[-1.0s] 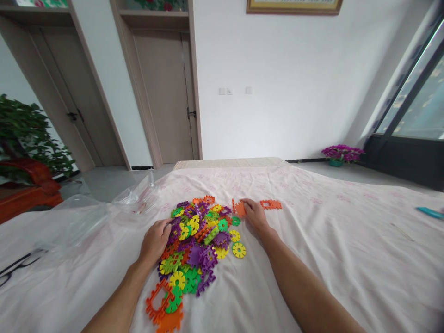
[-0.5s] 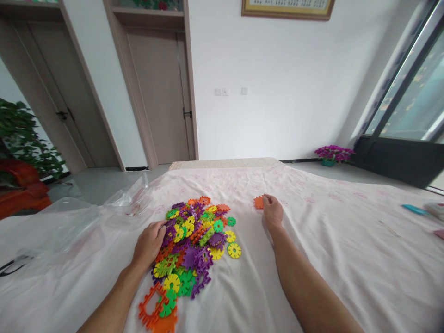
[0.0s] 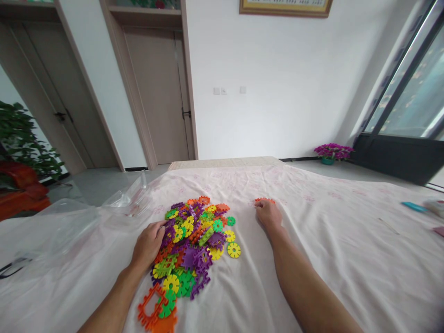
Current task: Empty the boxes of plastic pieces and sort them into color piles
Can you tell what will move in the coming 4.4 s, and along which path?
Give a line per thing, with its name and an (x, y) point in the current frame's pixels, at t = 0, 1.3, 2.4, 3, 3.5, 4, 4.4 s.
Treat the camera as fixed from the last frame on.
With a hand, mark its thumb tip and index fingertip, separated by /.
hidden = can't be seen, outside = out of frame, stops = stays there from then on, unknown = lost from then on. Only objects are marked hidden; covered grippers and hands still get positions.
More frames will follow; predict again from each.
orange square tile: hidden (244, 198) (269, 196) stops
purple square frame piece: hidden hidden hidden (222, 210) (262, 196) (295, 202) (296, 204)
right hand: (260, 209)/(256, 206) (249, 201)/(245, 197) (248, 206)/(245, 201) (227, 213)/(224, 213) (268, 196)/(267, 193) (302, 205)/(307, 198) (251, 207)/(247, 203)

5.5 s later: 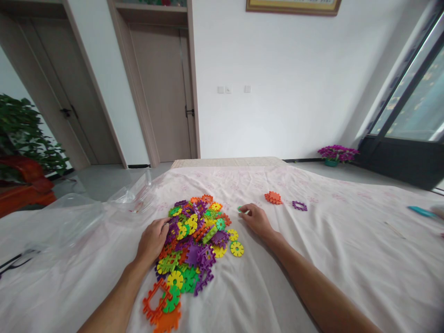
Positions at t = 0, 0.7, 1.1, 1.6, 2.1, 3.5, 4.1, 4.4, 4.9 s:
yellow snowflake disc: (232, 235) (240, 218) (261, 211) (262, 213) (262, 213) hidden hidden hidden hidden
yellow snowflake disc: (237, 249) (237, 249) (237, 249) (237, 249) (237, 231) hidden (262, 214) stops
green gear piece: hidden hidden hidden hidden (235, 242) (242, 214) (245, 210) (245, 210) hidden
green snowflake disc: (220, 224) (220, 224) (220, 224) (220, 224) (220, 224) (220, 224) (220, 224) (222, 224) (243, 210)
right hand: (241, 216)/(239, 212) (242, 216)/(243, 216) (265, 210)/(265, 209) (238, 249)/(236, 236) (237, 232)/(235, 231) (245, 216)/(244, 216) (227, 221)/(224, 217) (226, 220)/(227, 221) (249, 210)/(249, 210)

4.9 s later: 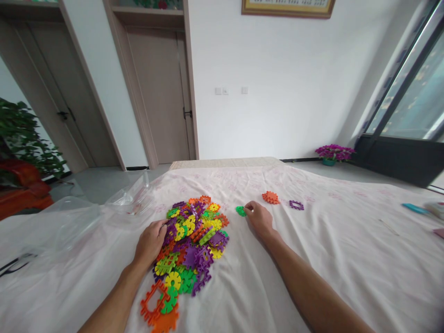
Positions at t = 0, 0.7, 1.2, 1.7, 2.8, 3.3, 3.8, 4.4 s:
orange square frame piece: (223, 220) (222, 218) (245, 199) (271, 196) stops
yellow snowflake disc: hidden hidden hidden hidden (220, 226) (231, 215) (243, 214) (259, 214)
right hand: (246, 210)/(246, 210) (224, 221)/(225, 218) (250, 199)/(251, 199) (274, 200)/(276, 196) (223, 228)/(226, 230) (236, 214)/(237, 218) unknown

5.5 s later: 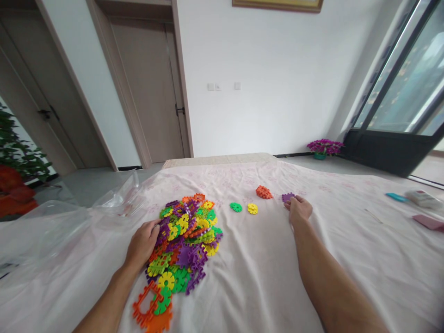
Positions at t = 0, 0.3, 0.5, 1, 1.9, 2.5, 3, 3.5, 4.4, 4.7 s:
purple solid square tile: (266, 210) (287, 199) stops
lime square frame piece: hidden hidden (206, 237) (206, 237) (231, 196) stops
lime window grid tile: hidden (197, 233) (197, 233) (197, 233) (211, 263) stops

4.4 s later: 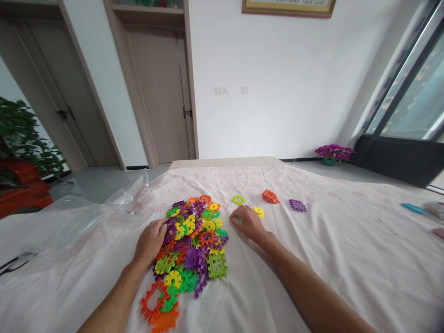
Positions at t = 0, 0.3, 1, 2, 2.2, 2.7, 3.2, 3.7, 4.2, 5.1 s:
green snowflake disc: (222, 233) (222, 232) (239, 215) (241, 214) (241, 214) hidden hidden hidden hidden hidden
green snowflake disc: hidden hidden (221, 232) (221, 232) (221, 231) (239, 215) stops
right hand: (234, 219)/(231, 220) (225, 237)/(223, 230) (242, 211)/(241, 212) (222, 236)/(225, 229) (224, 233)/(226, 228) (245, 214)/(243, 214) (223, 224)/(221, 223) (220, 230)/(219, 224) (223, 224)/(222, 224) unknown

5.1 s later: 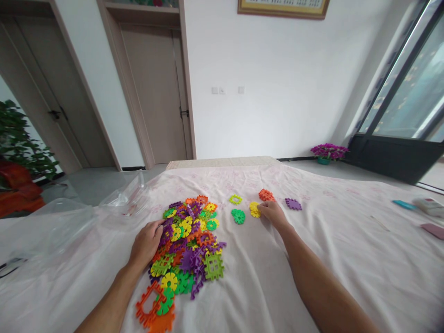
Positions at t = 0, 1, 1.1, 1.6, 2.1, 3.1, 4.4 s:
green snowflake disc: (212, 226) (212, 226) (212, 225) (232, 214) hidden hidden hidden
yellow snowflake disc: hidden hidden hidden (214, 224) (214, 224) (220, 219) (235, 221)
orange square frame piece: (205, 240) (205, 240) (205, 240) (205, 240) (205, 240) (205, 240) (216, 224)

